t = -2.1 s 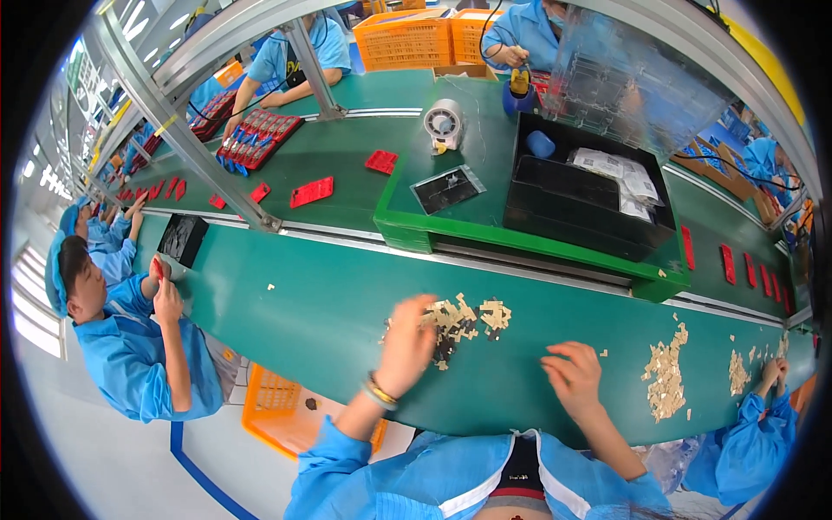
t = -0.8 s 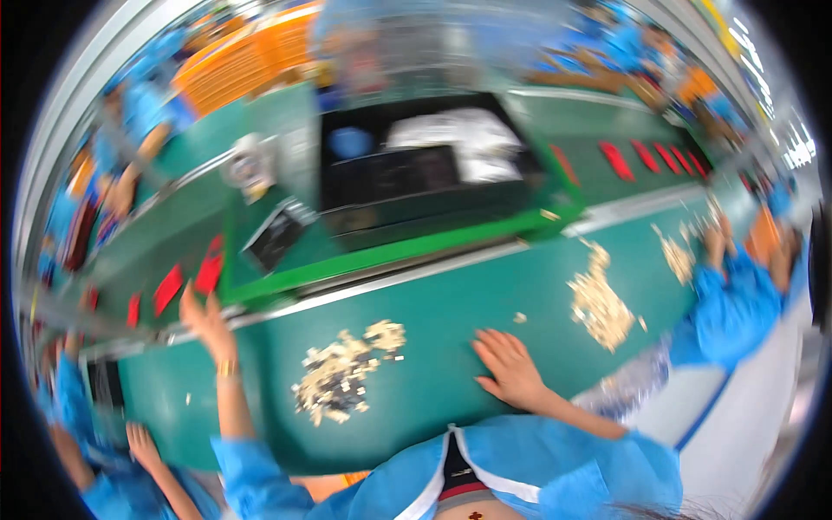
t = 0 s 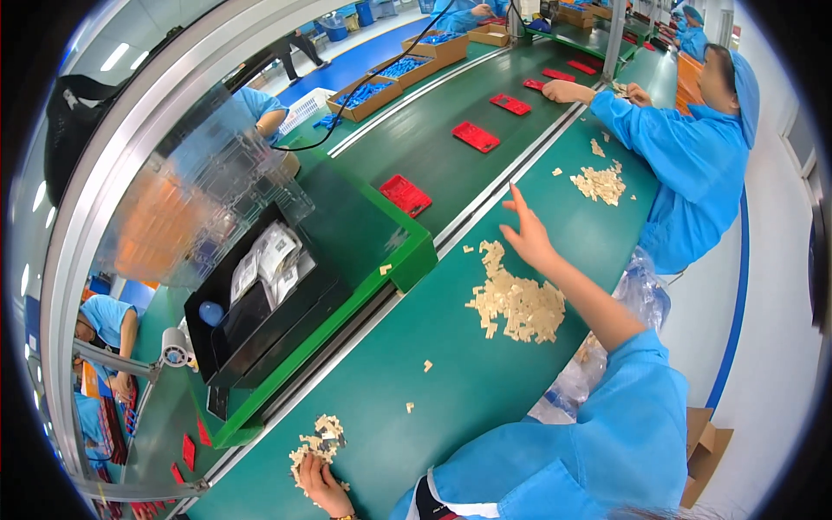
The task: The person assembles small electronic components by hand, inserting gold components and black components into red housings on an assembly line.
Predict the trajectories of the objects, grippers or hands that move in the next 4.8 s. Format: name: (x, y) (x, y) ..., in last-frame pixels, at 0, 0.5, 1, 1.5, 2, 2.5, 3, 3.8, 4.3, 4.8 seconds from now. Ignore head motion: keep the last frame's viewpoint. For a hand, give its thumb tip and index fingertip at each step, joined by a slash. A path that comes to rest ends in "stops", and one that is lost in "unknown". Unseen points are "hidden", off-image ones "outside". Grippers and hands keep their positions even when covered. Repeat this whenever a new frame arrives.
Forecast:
red phone housing: (510, 103) (510, 103) (503, 134) (394, 389) (326, 512) (314, 489) (351, 462) (350, 459) (349, 461) (356, 458)
left hand: (326, 466)/(317, 456) (324, 477)/(318, 471) (313, 473)/(306, 466) (349, 449)/(327, 439) (388, 451)/(364, 431) (385, 463)/(382, 460) (408, 449)/(387, 428) (408, 439)/(382, 425) (405, 440)/(379, 426) (400, 442)/(380, 430)
right hand: (503, 231)/(511, 186) (516, 128)/(519, 107) (531, 141)/(513, 115) (489, 345)/(472, 339) (411, 441)/(389, 444) (385, 453)/(372, 442) (379, 405)/(384, 406) (375, 405)/(381, 403) (375, 407)/(381, 405) (383, 410)/(376, 399)

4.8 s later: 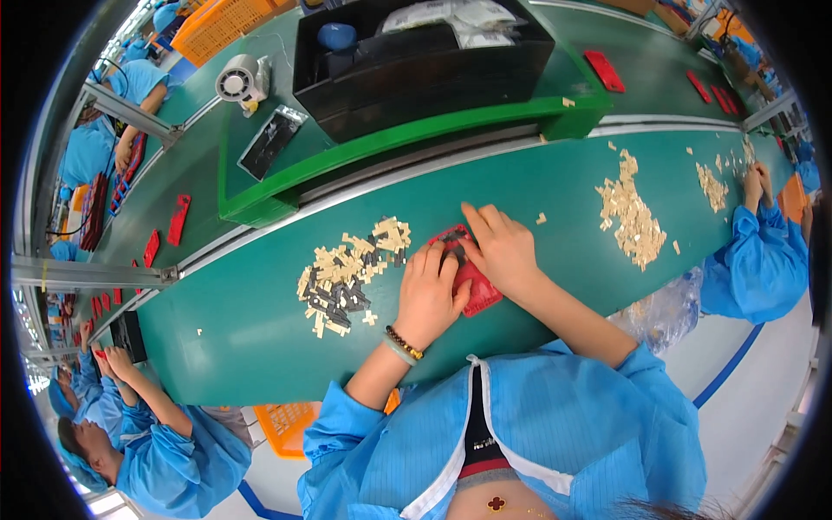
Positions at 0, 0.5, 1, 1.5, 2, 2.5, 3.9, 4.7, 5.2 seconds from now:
red phone housing: (465, 270) (463, 252) (424, 299) (252, 232) (176, 199) stops
small black adhesive component: hidden hidden hidden hidden hidden (318, 285) (427, 227) (476, 276) (488, 285)
left hand: (467, 284)/(453, 259) (467, 268)/(454, 236) (475, 253)/(466, 229) (349, 277)/(335, 260) (338, 275)/(336, 269) (313, 296)/(313, 284) (425, 241)/(432, 234) (468, 277)/(465, 273) (477, 292)/(476, 281)
right hand: (467, 239)/(469, 223) (478, 264)/(475, 241) (492, 311)/(488, 296) (422, 187)/(425, 152) (556, 206)/(573, 167) (610, 177)/(627, 163) (450, 237)/(437, 215) (505, 262)/(511, 239) (489, 296)/(501, 276)

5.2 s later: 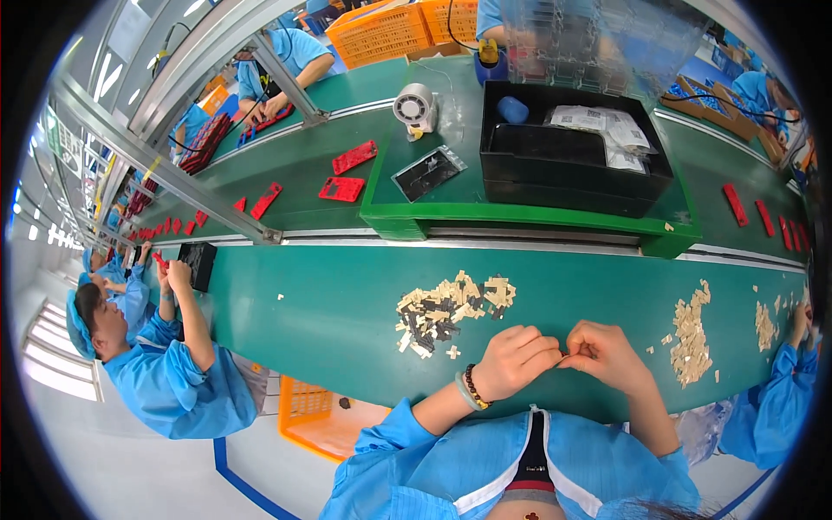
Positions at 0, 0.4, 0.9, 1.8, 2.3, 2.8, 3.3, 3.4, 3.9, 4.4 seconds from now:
small black adhesive component: (563, 357) (559, 353) (565, 327) (555, 341) (580, 291) (586, 301) hidden hidden hidden (747, 253)
left hand: (552, 361)/(557, 351) (549, 353)/(564, 335) (519, 324)/(518, 290) (546, 348)/(553, 321) outside unknown
right hand: (559, 367)/(574, 354) (614, 358)/(617, 346) (564, 335)/(569, 328) (556, 346)/(565, 340) (588, 295)/(586, 294) (589, 307)/(590, 307) (569, 315)/(577, 289) (542, 328)/(553, 286) (436, 320)/(436, 272) (722, 277)/(749, 255)

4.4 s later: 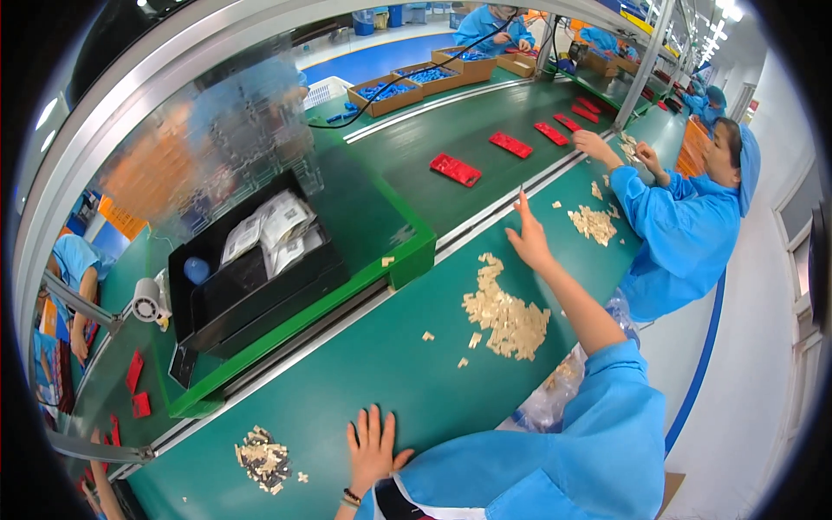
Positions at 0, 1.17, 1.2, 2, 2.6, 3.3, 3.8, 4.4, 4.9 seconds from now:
red phone housing: (511, 144) (348, 434) (351, 435) (351, 439) (345, 440) (340, 443) (341, 443) (340, 447) (325, 437)
small black adhesive component: (521, 190) hidden hidden (357, 401) (356, 403) (354, 405) (353, 402) (352, 388) (352, 376)
left hand: (409, 450)/(383, 414) (395, 444)/(377, 414) (393, 443)/(378, 414) (391, 439)/(364, 418) (391, 440)/(366, 418) (390, 440)/(365, 419) (385, 437)/(361, 420) (376, 413)/(355, 392) (348, 438)/(312, 417)
right hand: (509, 230)/(524, 190) (414, 437)/(395, 422) (410, 441)/(392, 421) (355, 397)/(360, 396) (354, 400)/(359, 395) (352, 401)/(358, 396) (375, 406)/(366, 400) (403, 451)/(393, 439) (401, 427)/(390, 422)

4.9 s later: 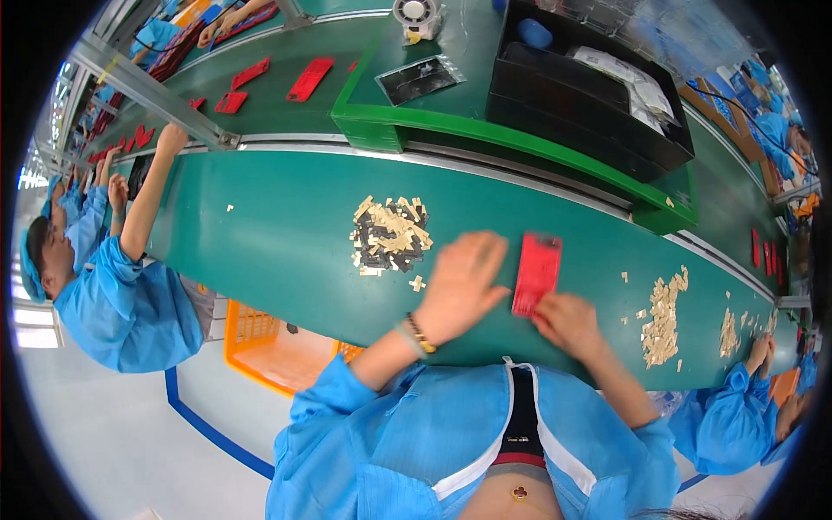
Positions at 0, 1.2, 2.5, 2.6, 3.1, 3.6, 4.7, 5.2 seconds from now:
red phone housing: (537, 274) hidden (346, 61) stops
small black adhesive component: hidden hidden (578, 270) (567, 272) (538, 281) (542, 311) (525, 262) (592, 265)
left hand: (498, 286)/(497, 242) (387, 212)/(389, 188) (566, 263)/(571, 236) (558, 278)/(566, 258) (533, 285)/(539, 283) (532, 312)/(536, 304) (509, 256)/(520, 225) (545, 263)/(551, 219)
right hand: (536, 318)/(539, 306) (557, 283)/(563, 257) (590, 273)/(589, 267) (576, 274)/(577, 268) (544, 289)/(546, 278) (563, 291)/(576, 286) (644, 282)/(670, 274) (599, 274)/(603, 270)

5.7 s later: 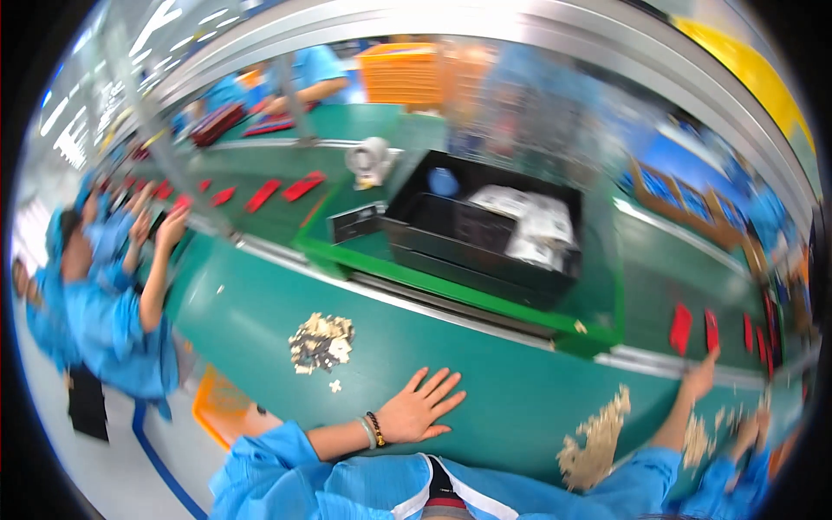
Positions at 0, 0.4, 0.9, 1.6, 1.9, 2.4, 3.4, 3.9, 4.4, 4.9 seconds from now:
red phone housing: (711, 330) (707, 343) (444, 408) (437, 418) (435, 416) (435, 416) (434, 416) (441, 415) (422, 416) (416, 402)
left hand: (448, 429)/(463, 393) (458, 427)/(471, 391) (437, 431)/(456, 403) (443, 431)/(453, 407) (444, 430)/(454, 407) (446, 430)/(455, 407) (445, 427)/(453, 407) (445, 431)/(453, 409) (464, 414)/(472, 390) (436, 405)/(443, 365)
right hand: (698, 369)/(718, 346) (699, 356)/(710, 326) (448, 450)/(444, 422) (469, 385)/(469, 391) (471, 387)/(472, 393) (470, 389)/(472, 395) (483, 384)/(492, 378) (472, 414)/(478, 399) (448, 462)/(452, 449) (442, 448)/(445, 438)

